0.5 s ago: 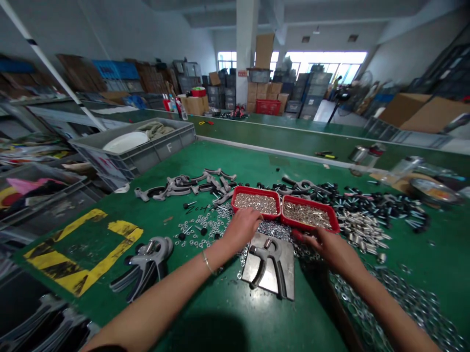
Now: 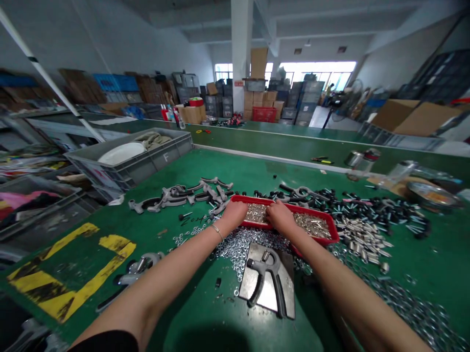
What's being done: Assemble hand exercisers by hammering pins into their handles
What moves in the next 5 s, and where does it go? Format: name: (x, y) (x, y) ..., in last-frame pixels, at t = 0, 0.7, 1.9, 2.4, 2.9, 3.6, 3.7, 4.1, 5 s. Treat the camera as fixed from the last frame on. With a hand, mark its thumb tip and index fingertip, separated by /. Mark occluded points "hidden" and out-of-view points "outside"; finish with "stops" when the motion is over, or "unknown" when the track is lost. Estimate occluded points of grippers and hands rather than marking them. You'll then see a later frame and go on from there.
wooden-handled claw hammer: (328, 299) (328, 299) (328, 299) (328, 299) (326, 294) (283, 269) (287, 265) (313, 271) (300, 260)
right hand: (268, 216)/(268, 217) (281, 245)/(284, 248) (274, 269)/(272, 271) (271, 270)/(268, 271) (325, 305)/(335, 306) (285, 278)/(287, 289) (290, 275)/(288, 285) (314, 277)/(310, 294) (307, 269)/(303, 281)

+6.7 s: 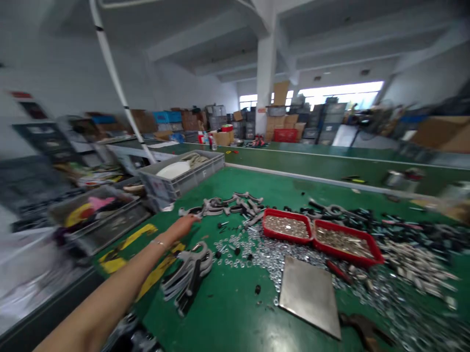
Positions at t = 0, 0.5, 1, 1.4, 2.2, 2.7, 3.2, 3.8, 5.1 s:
grey and black exerciser handle with spring slot: hidden hidden (268, 249) (266, 259) (301, 287) (308, 293) (301, 267) (310, 269) (311, 269)
metal tension spring: hidden hidden hidden hidden (326, 294) (329, 293) (330, 267) (327, 268) (308, 258)

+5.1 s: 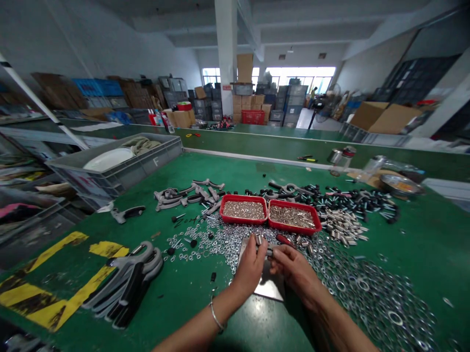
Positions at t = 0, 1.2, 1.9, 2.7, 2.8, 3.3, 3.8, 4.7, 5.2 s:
wooden-handled claw hammer: (305, 301) (305, 301) hidden hidden hidden hidden hidden (308, 297) (303, 284)
grey and black exerciser handle with spring slot: (262, 250) (266, 259) (267, 267) (257, 249) (260, 247) (264, 250) (266, 252) (260, 260) (260, 260)
black adjustment knob screw: hidden hidden (287, 269) (268, 252) (270, 252) (271, 253) (276, 258) hidden hidden
metal tension spring: (259, 241) (260, 239) (259, 245) (253, 235) (256, 234) (261, 245) (262, 239) (273, 252) (273, 252)
left hand: (265, 241)/(266, 243) (270, 239)/(271, 248) (268, 248)/(272, 253) (260, 240)/(261, 245) (260, 239)/(262, 244) (268, 244)/(269, 244) (266, 244)/(268, 243) (285, 220)/(284, 221) (289, 214)/(286, 212)
right hand: (274, 252)/(272, 253) (318, 217)/(318, 217) (286, 273)/(284, 265) (268, 259)/(269, 260) (267, 260)/(270, 255) (277, 253)/(273, 274) (274, 262)/(275, 266) (307, 308)/(300, 304) unknown

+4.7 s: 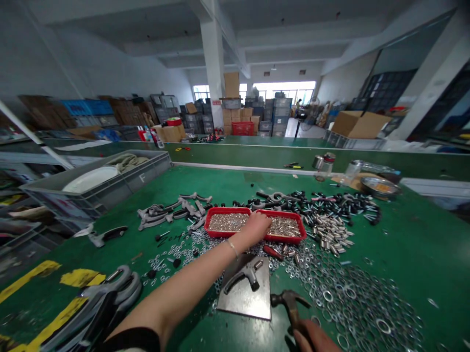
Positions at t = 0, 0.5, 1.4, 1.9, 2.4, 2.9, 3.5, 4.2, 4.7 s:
wooden-handled claw hammer: (293, 312) (286, 298) (274, 274) (278, 263) (287, 271) stops
grey and black exerciser handle with spring slot: (245, 274) (245, 274) (249, 277) (250, 278) (246, 277) (263, 269) (279, 329) (262, 309) (266, 311)
grey and black hooked exerciser handle: hidden hidden (195, 224) (195, 224) (196, 224) (201, 228) (234, 334) (245, 290) (250, 294)
metal tension spring: (258, 265) (258, 265) (261, 274) (262, 279) hidden hidden hidden hidden hidden
left hand: (269, 230)/(269, 231) (273, 224)/(271, 222) (259, 286)/(250, 254) (257, 293)/(243, 250) (197, 225)/(194, 227) (197, 208)/(195, 211) (249, 291)/(246, 298) (251, 258)/(253, 266) (255, 263)/(256, 274)

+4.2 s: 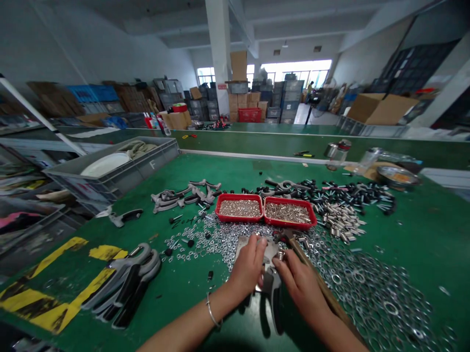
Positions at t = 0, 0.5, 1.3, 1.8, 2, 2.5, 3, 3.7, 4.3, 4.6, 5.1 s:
wooden-handled claw hammer: (302, 255) (302, 255) (302, 255) (302, 255) (302, 255) (302, 255) (302, 255) (295, 249) (290, 244) (283, 246) (301, 252)
grey and black exerciser handle with spring slot: (274, 286) (278, 288) (279, 295) (261, 271) (261, 271) (261, 271) (262, 271) (268, 267) (268, 266) (269, 267) (273, 271)
grey and black hooked exerciser handle: (258, 269) (263, 273) (275, 266) (251, 255) (251, 255) (251, 255) (258, 248) (259, 246) (260, 246) (261, 247) (257, 269)
left hand: (264, 240)/(266, 248) (268, 245)/(268, 255) (279, 267)/(280, 261) (267, 228)/(264, 231) (274, 210)/(276, 214) (270, 211)/(274, 209) (259, 250)/(258, 253) (267, 279)/(265, 257) (262, 274)/(265, 257) (259, 273)/(265, 260) (253, 260)/(248, 238)
right hand: (278, 257)/(280, 264) (276, 258)/(278, 264) (272, 272)/(267, 271) (291, 215)/(290, 217) (286, 212)/(286, 214) (291, 217)/(288, 219) (287, 274)/(282, 275) (274, 242)/(274, 247) (300, 254)/(304, 254) (295, 260)/(294, 259) (307, 252)/(309, 255)

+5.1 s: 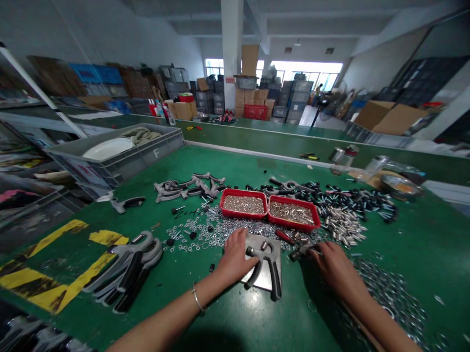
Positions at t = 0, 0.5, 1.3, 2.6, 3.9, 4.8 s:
wooden-handled claw hammer: (310, 252) (310, 266) stops
red-handled awl: (285, 237) (290, 225) hidden (279, 239) stops
left hand: (256, 257)/(251, 234) (259, 269)/(258, 249) (236, 200)/(236, 201) (248, 242)/(247, 240) (263, 253)/(259, 255) unknown
right hand: (309, 253)/(311, 256) (287, 232)/(289, 232) (257, 206)/(259, 207) (273, 252)/(274, 256) (267, 286)/(263, 283) (265, 300)/(264, 302)

